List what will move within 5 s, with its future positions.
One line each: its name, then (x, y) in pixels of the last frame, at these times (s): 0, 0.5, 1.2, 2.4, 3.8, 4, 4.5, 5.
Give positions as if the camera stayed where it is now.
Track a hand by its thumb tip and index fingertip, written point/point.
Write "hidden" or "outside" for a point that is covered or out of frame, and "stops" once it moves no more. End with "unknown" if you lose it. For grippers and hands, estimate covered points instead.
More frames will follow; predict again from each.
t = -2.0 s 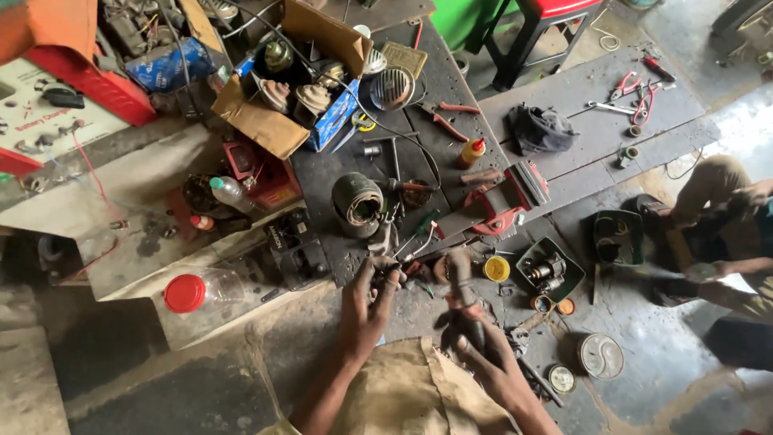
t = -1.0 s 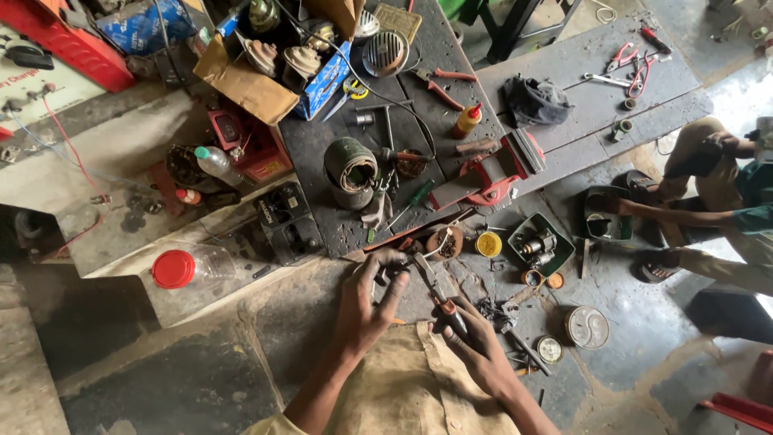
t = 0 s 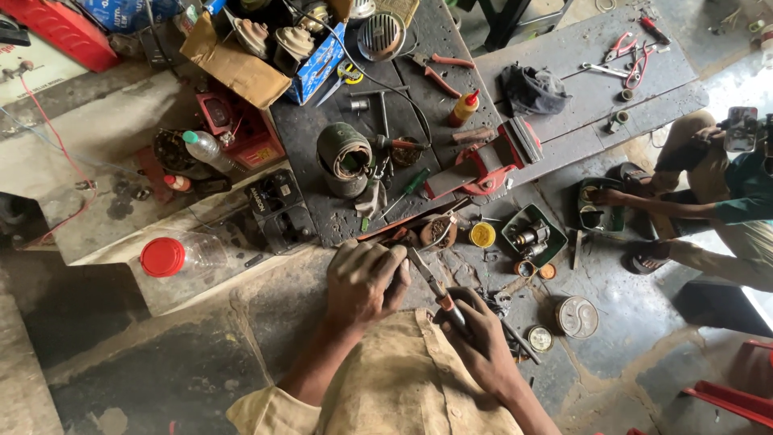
combination pliers with red and black handles: (441, 297) (441, 301) (442, 310) (433, 310) (394, 256) (370, 249) (349, 242) (350, 253)
small carbon brush piece with wire lead: (389, 261) (389, 262) (394, 271) (395, 269) (387, 215) (364, 215) (329, 214) (324, 226)
left hand: (405, 264)/(398, 250) (403, 274)/(394, 262) (397, 290)/(401, 254) (392, 278)/(381, 248) (371, 234)/(366, 241) (392, 239)/(389, 250) (359, 225)/(365, 231) (360, 237)/(366, 246)
right hand: (442, 326)/(437, 318) (441, 329)/(437, 321) (442, 337)/(435, 328) (432, 339)/(428, 333) (388, 275)/(395, 263) (364, 280)/(376, 244) (403, 184)/(395, 158) (404, 174)/(380, 154)

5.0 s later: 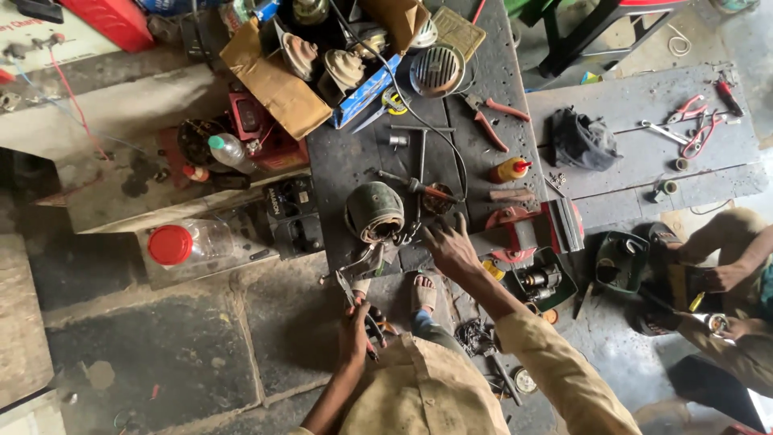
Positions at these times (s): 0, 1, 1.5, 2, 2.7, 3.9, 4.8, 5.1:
combination pliers with red and black handles: (356, 306) (339, 273) (338, 276) (331, 289) (342, 303) (303, 293) (284, 279) (283, 275)
small carbon brush piece with wire lead: (335, 272) (316, 247) (319, 248) (299, 264) (314, 275) (288, 263) (266, 246) (265, 242)
large green-handled screwdriver: hidden hidden (624, 385) (681, 409) (681, 381) (493, 239) (445, 232) (440, 239)
small light-green screwdriver: (378, 265) hidden hidden (703, 379) hidden hidden hidden hidden
left hand: (369, 291)/(374, 299) (366, 258)/(352, 248) (368, 262)/(358, 253) (362, 279)/(347, 267) (372, 295)/(359, 285) (332, 284)/(318, 278) (314, 271)/(299, 269) (313, 267)/(305, 267)
right hand: (429, 237)/(407, 211) (371, 285)/(357, 260) (627, 352)/(621, 355) (725, 391)/(741, 400) (731, 346)/(715, 356) (465, 214)/(467, 210) (424, 201)/(429, 198) (421, 206)/(426, 199)

